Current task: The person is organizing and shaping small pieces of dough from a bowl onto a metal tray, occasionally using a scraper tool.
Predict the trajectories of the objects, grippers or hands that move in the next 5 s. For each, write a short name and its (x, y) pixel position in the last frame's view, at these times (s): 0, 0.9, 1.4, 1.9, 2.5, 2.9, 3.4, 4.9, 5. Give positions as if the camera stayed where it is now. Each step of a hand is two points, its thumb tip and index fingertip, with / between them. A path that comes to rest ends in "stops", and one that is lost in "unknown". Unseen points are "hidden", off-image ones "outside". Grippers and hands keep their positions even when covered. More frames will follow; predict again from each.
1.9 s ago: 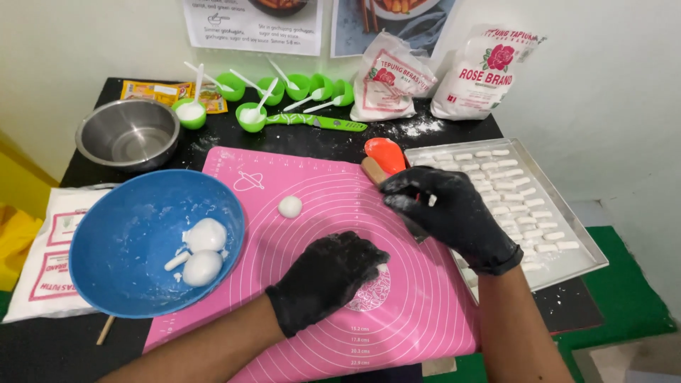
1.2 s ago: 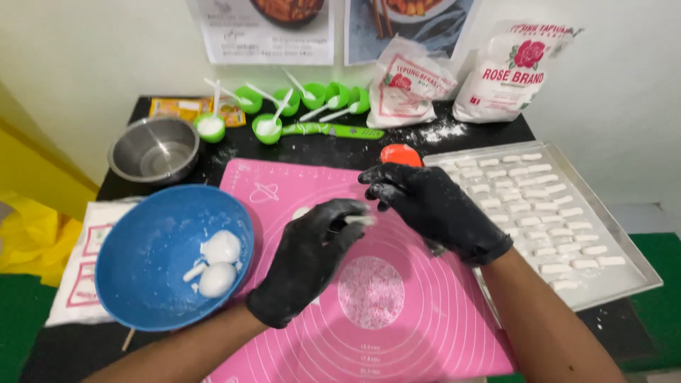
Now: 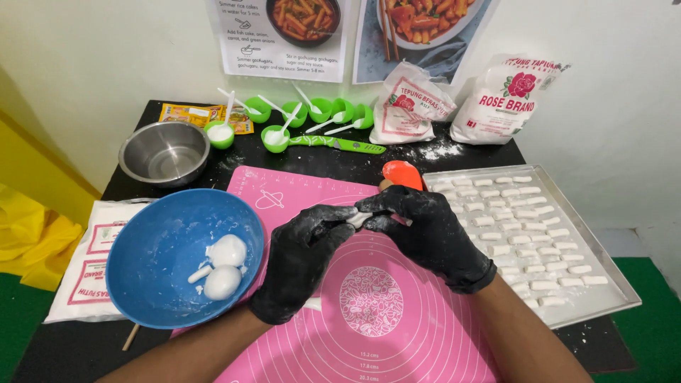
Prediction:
small white dough stick: (359, 219) (360, 225) (361, 230) (367, 236) (359, 224) (355, 226) (352, 226) (359, 219) (361, 222)
left hand: (350, 226)/(351, 214) (350, 224)/(354, 193) (348, 226)/(362, 203) (363, 234)/(364, 204) (354, 223)/(358, 201) (354, 228)/(355, 213) (354, 226)/(353, 217) (339, 216)/(349, 211) (343, 218)/(348, 213)
right hand: (371, 217)/(369, 211) (349, 245)/(354, 204) (354, 247)/(357, 215) (354, 247)/(357, 224) (361, 237)/(364, 207) (368, 232)/(372, 211) (369, 226)/(368, 213) (359, 228)/(364, 208) (358, 233)/(362, 212)

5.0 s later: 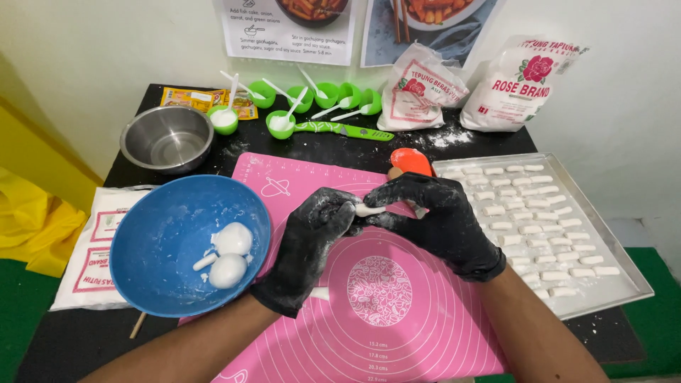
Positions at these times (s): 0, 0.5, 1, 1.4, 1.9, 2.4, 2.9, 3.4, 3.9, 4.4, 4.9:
left hand: (350, 205)/(356, 200) (354, 211)/(353, 196) (373, 212)/(367, 219) (362, 219)/(371, 222) (365, 216)/(374, 218) (367, 218)/(375, 217) (353, 204)/(356, 191) (354, 205)/(355, 198) (362, 215)/(357, 195) (361, 207)/(374, 183) (370, 218)/(372, 187)
right hand: (367, 221)/(371, 199) (365, 225)/(369, 195) (364, 232)/(367, 205) (367, 226)/(371, 202) (362, 229)/(366, 194) (361, 232)/(365, 202) (363, 216)/(366, 186) (368, 216)/(369, 195) (371, 225)/(376, 205) (366, 227)/(372, 201) (364, 231)/(368, 206)

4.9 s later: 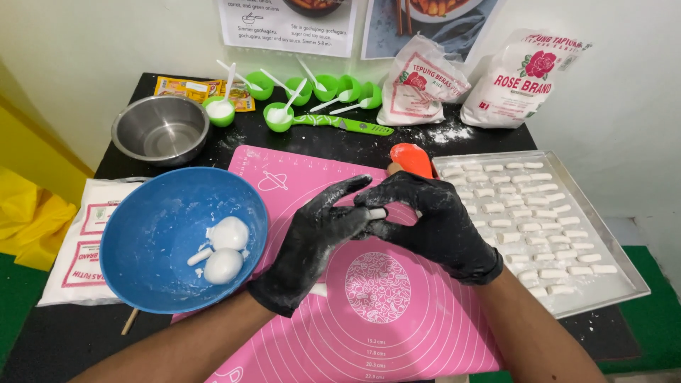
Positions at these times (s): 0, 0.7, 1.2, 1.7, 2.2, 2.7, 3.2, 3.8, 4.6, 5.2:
small white dough stick: (375, 214) (353, 201) (347, 200) (354, 205) (362, 211) (370, 206) (372, 209) (367, 204) (375, 209) (372, 210)
left hand: (369, 214)/(371, 182) (363, 200)/(357, 188) (355, 200)/(349, 182) (359, 204)/(354, 189) (359, 211)/(357, 184) (358, 202)/(371, 180) (353, 204)/(361, 184) (362, 208)/(359, 177) (359, 208)/(369, 178) (362, 209)/(363, 179)
right hand: (362, 227)/(367, 201) (376, 206)/(380, 189) (376, 205)/(378, 192) (369, 216)/(376, 191) (366, 220)/(371, 194) (370, 221)/(377, 189) (366, 222)/(372, 197) (367, 217)/(372, 190) (364, 222)/(369, 193) (367, 217)/(371, 197)

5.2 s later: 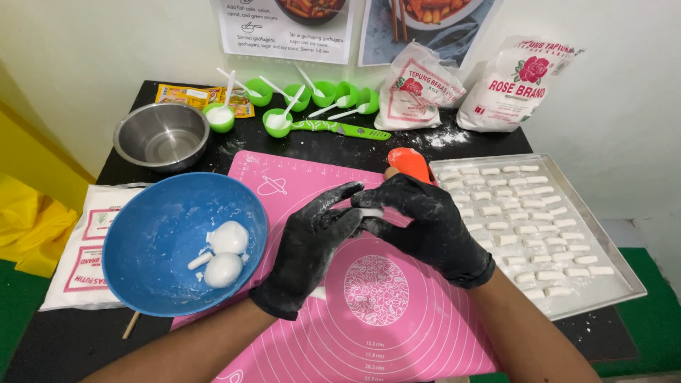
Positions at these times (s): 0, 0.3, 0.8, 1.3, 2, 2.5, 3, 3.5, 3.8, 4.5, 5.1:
small white dough stick: (369, 213) (368, 211) (375, 215) (367, 206) (374, 224) (362, 214) (356, 218) (353, 211) (360, 200) (360, 207) (366, 210)
left hand: (360, 212)/(360, 183) (348, 210)/(354, 182) (363, 216)/(361, 192) (350, 208)/(348, 185) (374, 225)/(371, 193) (361, 212)/(356, 188) (365, 220)/(360, 204) (357, 212)/(353, 191) (356, 208)/(352, 186) (352, 210)/(350, 192) (360, 212)/(355, 193)
right hand: (365, 220)/(368, 200) (364, 218)/(366, 197) (366, 224)/(370, 200) (360, 219)/(364, 191) (356, 234)/(360, 210) (369, 222)/(371, 203) (373, 215)/(375, 205) (367, 222)/(371, 198) (374, 210)/(376, 188) (368, 214)/(372, 194) (368, 221)/(373, 197)

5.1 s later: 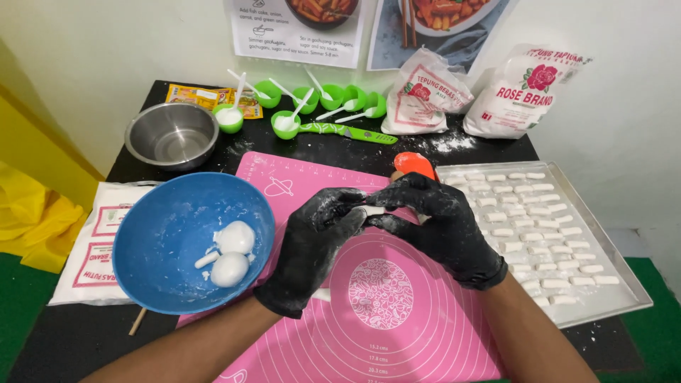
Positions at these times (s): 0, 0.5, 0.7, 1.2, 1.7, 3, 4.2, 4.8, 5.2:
small white dough stick: (369, 211) (370, 214) (373, 215) (374, 213) (376, 217) (375, 213) (368, 209) (353, 205) (355, 209)

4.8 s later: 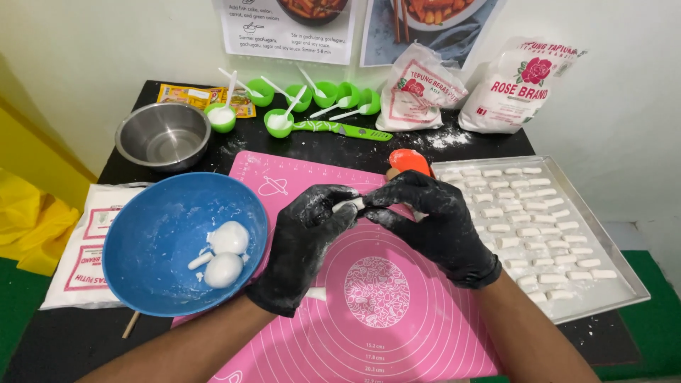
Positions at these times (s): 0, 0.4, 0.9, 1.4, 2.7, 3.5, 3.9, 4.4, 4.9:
small white dough stick: (349, 204) (351, 208) (353, 213) (365, 211) (375, 225) (375, 206) (378, 215) (372, 210) (370, 207)
left hand: (353, 206)/(352, 192) (356, 205)/(357, 195) (358, 212)/(351, 189) (357, 206)/(358, 184) (369, 222)/(371, 189) (360, 210)/(361, 176) (362, 217)/(364, 182) (356, 208)/(358, 181) (356, 211)/(357, 187)
right hand: (370, 213)/(375, 196) (370, 213)/(376, 196) (366, 222)/(371, 200) (369, 221)/(377, 199) (358, 238)/(363, 206) (370, 217)/(378, 194) (365, 229)/(369, 204) (368, 221)/(371, 196) (368, 218)/(375, 190)

